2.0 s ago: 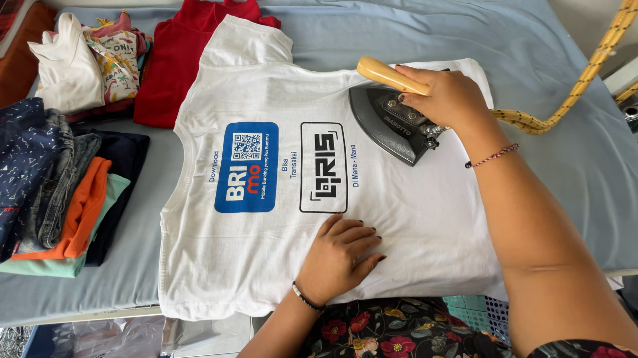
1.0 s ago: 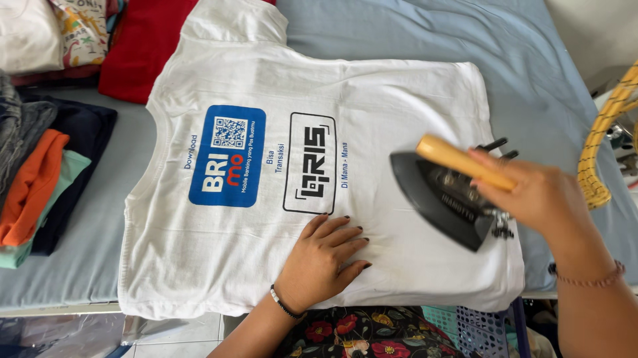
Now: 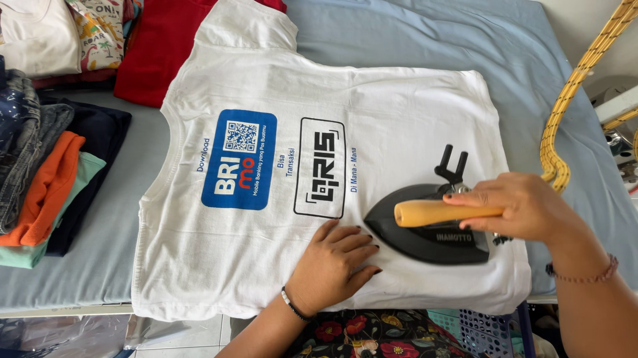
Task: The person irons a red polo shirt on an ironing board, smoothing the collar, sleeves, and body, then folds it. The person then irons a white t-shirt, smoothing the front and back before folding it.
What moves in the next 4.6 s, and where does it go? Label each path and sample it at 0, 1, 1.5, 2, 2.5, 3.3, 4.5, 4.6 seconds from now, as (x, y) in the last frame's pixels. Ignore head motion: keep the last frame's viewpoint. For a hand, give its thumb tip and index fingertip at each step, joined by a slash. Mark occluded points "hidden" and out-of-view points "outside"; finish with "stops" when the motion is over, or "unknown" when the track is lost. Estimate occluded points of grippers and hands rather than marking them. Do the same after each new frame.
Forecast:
black steam iron with wooden handle: (435, 225) (366, 148) (364, 230) (315, 144) (299, 155) (222, 158) (240, 174) (244, 178)
white printed t-shirt: (321, 169) (323, 175) (313, 177) (330, 188) (325, 189) (317, 183) (321, 185) (324, 186)
left hand: (375, 271)/(373, 251) (377, 268)/(374, 252) (176, 92)/(171, 93) (173, 115)/(170, 123) (171, 115)/(172, 123) (170, 116)/(173, 119) (173, 113)/(173, 114) (171, 113)/(171, 113)
right hand: (462, 225)/(448, 194) (383, 134)/(364, 107) (387, 220)/(362, 198) (328, 129)/(315, 101) (319, 145)/(293, 119) (228, 142)/(209, 114) (250, 159)/(226, 131) (255, 168)/(232, 137)

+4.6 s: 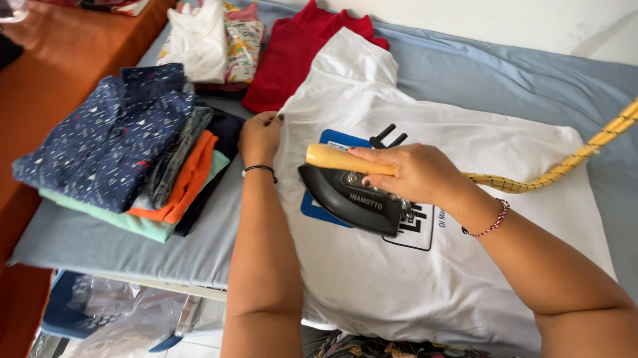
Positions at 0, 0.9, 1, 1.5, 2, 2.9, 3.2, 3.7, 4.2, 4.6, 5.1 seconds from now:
black steam iron with wooden handle: (355, 193) (587, 214) (618, 203) (591, 245) (631, 189) outside outside outside (619, 171) (592, 174) (550, 150)
white printed t-shirt: (417, 213) (439, 210) (439, 210) (439, 210) (439, 210) (406, 204) (434, 205) (425, 211) stops
left hand: (280, 116)/(277, 115) (393, 207)/(397, 164) (391, 207)/(395, 164) (386, 205)/(395, 163) (392, 185)/(396, 159) (572, 108)/(577, 108) (604, 116)/(613, 98) (511, 118)/(501, 114) (503, 114)/(501, 114) (478, 151)/(474, 123) (443, 157)/(431, 121)
right hand: (368, 186)/(353, 153) (610, 206)/(624, 178) (636, 193)/outside (619, 239)/(620, 204) outside outside outside outside (637, 160)/outside (617, 165)/(617, 134) (569, 141)/(571, 112)

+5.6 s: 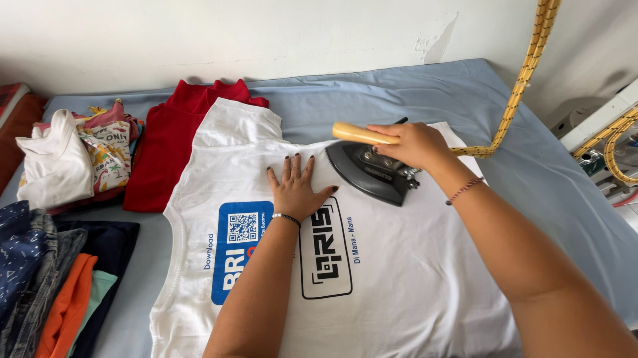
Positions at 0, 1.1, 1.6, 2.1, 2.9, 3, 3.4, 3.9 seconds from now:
black steam iron with wooden handle: (370, 165) (326, 168) (349, 164) (477, 151) (506, 290) (502, 279) (478, 210) (472, 290)
white printed t-shirt: (324, 248) (324, 248) (324, 248) (324, 248) (324, 248) (324, 248) (324, 248) (316, 227)
left hand: (337, 189)/(311, 157) (300, 163)/(279, 143) (307, 177)/(290, 150) (314, 176)/(294, 151) (310, 172)/(296, 147) (316, 174)/(305, 147) outside/(456, 344) outside
right hand: (377, 154)/(370, 131) (326, 158)/(311, 136) (355, 151)/(347, 127) (482, 138)/(491, 112) (534, 292)/(509, 260) (530, 275)/(512, 246) (495, 197)/(493, 170) (505, 286)/(479, 254)

